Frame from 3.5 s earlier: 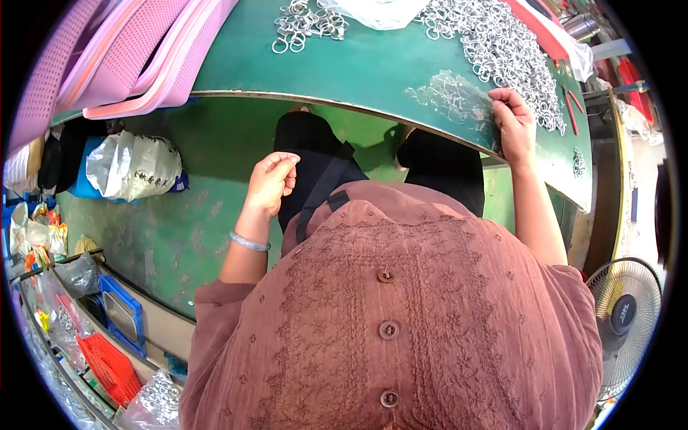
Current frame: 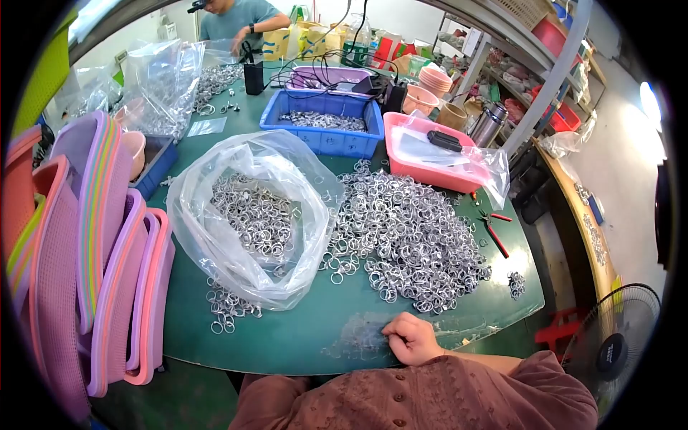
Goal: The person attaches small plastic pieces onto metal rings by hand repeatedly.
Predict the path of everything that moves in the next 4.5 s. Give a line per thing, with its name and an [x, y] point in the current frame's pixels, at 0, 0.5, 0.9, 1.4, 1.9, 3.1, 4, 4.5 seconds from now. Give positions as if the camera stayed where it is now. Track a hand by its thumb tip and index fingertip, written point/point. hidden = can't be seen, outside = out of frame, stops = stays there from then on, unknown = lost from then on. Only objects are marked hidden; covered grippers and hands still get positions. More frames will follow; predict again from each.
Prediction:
silver metal ring: hidden hidden hidden hidden hidden [433, 326] [409, 281] [423, 274]
right hand: [395, 334]/[388, 332] [396, 335]/[390, 333] [401, 334]/[395, 334] [425, 336]/[416, 336] [435, 328]/[426, 326] [432, 329]/[426, 334] [424, 294]/[418, 288] [429, 281]/[429, 271]

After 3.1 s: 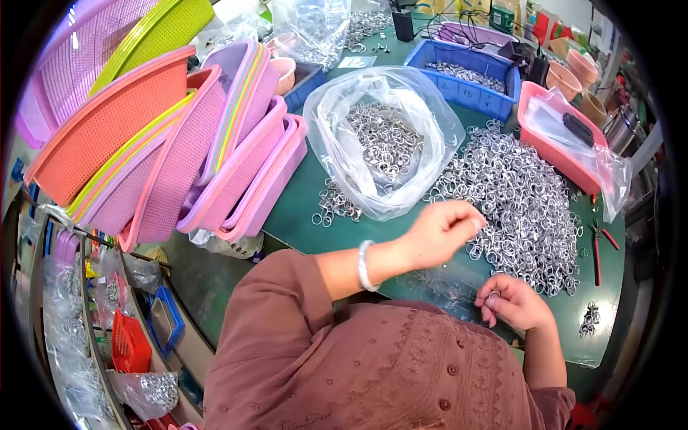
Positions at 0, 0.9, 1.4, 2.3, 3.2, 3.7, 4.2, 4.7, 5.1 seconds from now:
silver metal ring: [492, 298] [491, 238] [506, 237] [508, 225] [495, 217] [493, 216] [497, 221] [497, 219] [493, 214]
left hand: [477, 224]/[482, 225] [487, 237]/[487, 245] [501, 235]/[498, 249] [505, 224]/[504, 240] [488, 208]/[489, 216] [487, 209]/[492, 217] [487, 216]/[493, 223] [490, 212]/[495, 218] [488, 205]/[493, 215]
right hand: [491, 301]/[483, 301] [499, 258]/[494, 246] [509, 247]/[511, 235] [511, 235]/[514, 219] [495, 226]/[499, 211] [496, 228]/[499, 213] [497, 228]/[502, 214] [497, 229]/[504, 216] [501, 228]/[508, 209]

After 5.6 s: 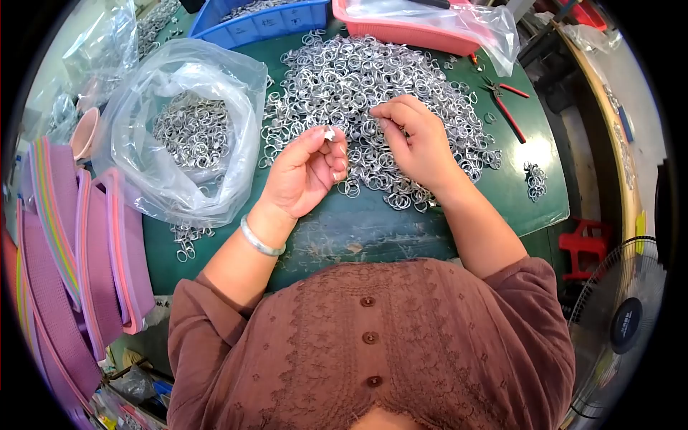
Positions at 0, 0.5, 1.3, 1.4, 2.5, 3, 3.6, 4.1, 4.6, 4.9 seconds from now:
silver metal ring: [329, 134] [317, 155] hidden hidden hidden hidden hidden hidden hidden hidden
silver metal ring: hidden hidden [357, 146] [357, 147] [347, 145] [354, 146] [352, 145] [312, 152] hidden hidden
left hand: [320, 129]/[335, 136] [315, 134]/[334, 124] [345, 147]/[352, 147] [345, 147]/[352, 146] [338, 143]/[356, 141] [336, 142]/[349, 146] [338, 141]/[346, 149] [313, 141]/[326, 124] [338, 143]/[344, 147] [351, 152]/[356, 152]
right hand: [386, 124]/[380, 117] [383, 125]/[375, 118] [366, 143]/[358, 139] [368, 143]/[360, 139] [380, 128]/[370, 120] [364, 151]/[357, 136] [362, 150]/[353, 136] [363, 162]/[361, 156] [366, 146]/[367, 146] [367, 144]/[360, 144]

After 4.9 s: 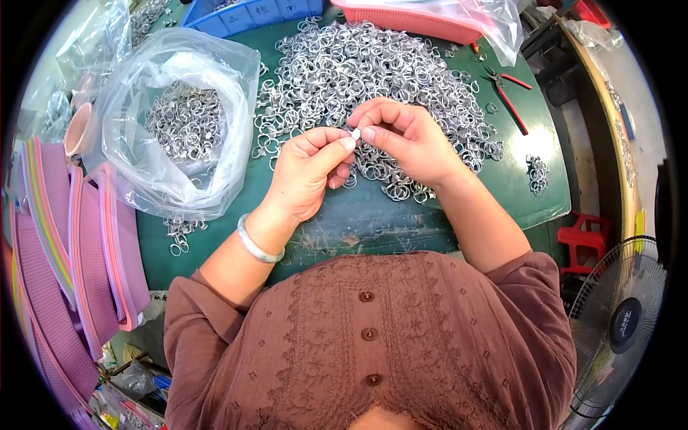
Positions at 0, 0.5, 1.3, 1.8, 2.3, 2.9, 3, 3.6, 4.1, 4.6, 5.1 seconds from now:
silver metal ring: [355, 133] [353, 128] [327, 134] hidden hidden hidden hidden hidden hidden hidden hidden
left hand: [348, 141]/[353, 141] [339, 133]/[348, 133] [323, 133]/[341, 117] [331, 134]/[342, 126] [355, 145]/[353, 128] [352, 144]/[353, 133] [349, 142]/[352, 135] [335, 135]/[344, 138] [340, 139]/[349, 136] [344, 139]/[356, 135] [335, 129]/[350, 130]
right hand: [364, 132]/[357, 132] [362, 134]/[358, 112] [390, 111]/[377, 103] [378, 126]/[377, 122] [367, 128]/[363, 127] [367, 126]/[364, 130] [366, 127]/[363, 137] [356, 144]/[344, 123] [357, 143]/[343, 123] [361, 140]/[345, 123] [366, 135]/[357, 113]

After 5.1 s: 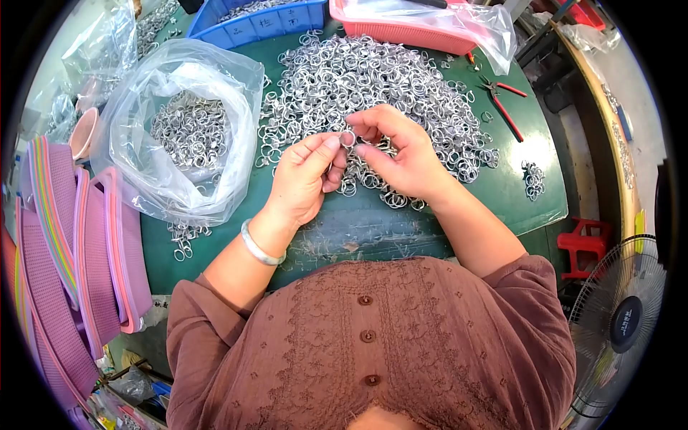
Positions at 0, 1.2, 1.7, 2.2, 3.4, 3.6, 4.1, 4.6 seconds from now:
silver metal ring: [347, 139] [325, 196] hidden hidden hidden hidden hidden hidden
left hand: [335, 140]/[349, 140] [314, 192]/[327, 192] [173, 241]/[169, 242] [229, 230]/[226, 227] [343, 148]/[349, 153] [334, 147]/[342, 147] [336, 154]/[344, 146] [347, 153]/[346, 143]
right hand: [364, 145]/[355, 124] [374, 134]/[364, 129] [348, 167]/[340, 166] [335, 168]/[329, 165] [354, 162]/[348, 142] [357, 157]/[351, 138] [358, 153]/[356, 136] [357, 155]/[357, 139]

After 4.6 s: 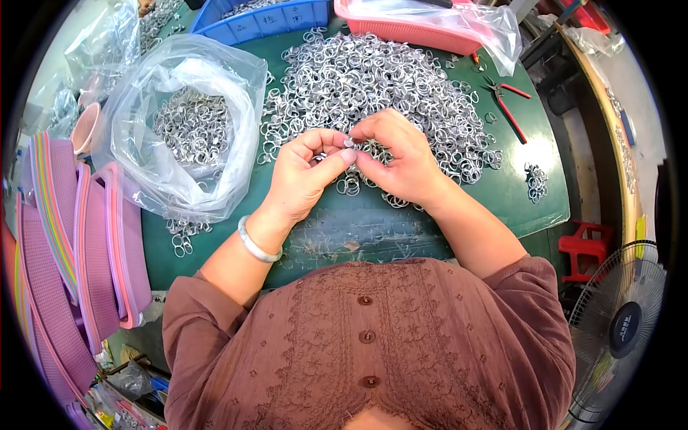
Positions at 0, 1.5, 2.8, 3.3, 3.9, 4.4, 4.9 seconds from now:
silver metal ring: hidden hidden hidden [345, 157] [356, 132] [352, 139] [345, 137]
left hand: [350, 151]/[349, 141] [336, 142]/[344, 144] [209, 233]/[204, 239] [338, 178]/[337, 177] [348, 135]/[354, 139] [345, 137]/[349, 144] [335, 135]/[354, 135]
right hand: [360, 154]/[360, 137] [355, 149]/[354, 139] [356, 188]/[351, 183] [354, 157]/[352, 154] [363, 139]/[354, 126] [359, 150]/[355, 127] [374, 133]/[363, 117]

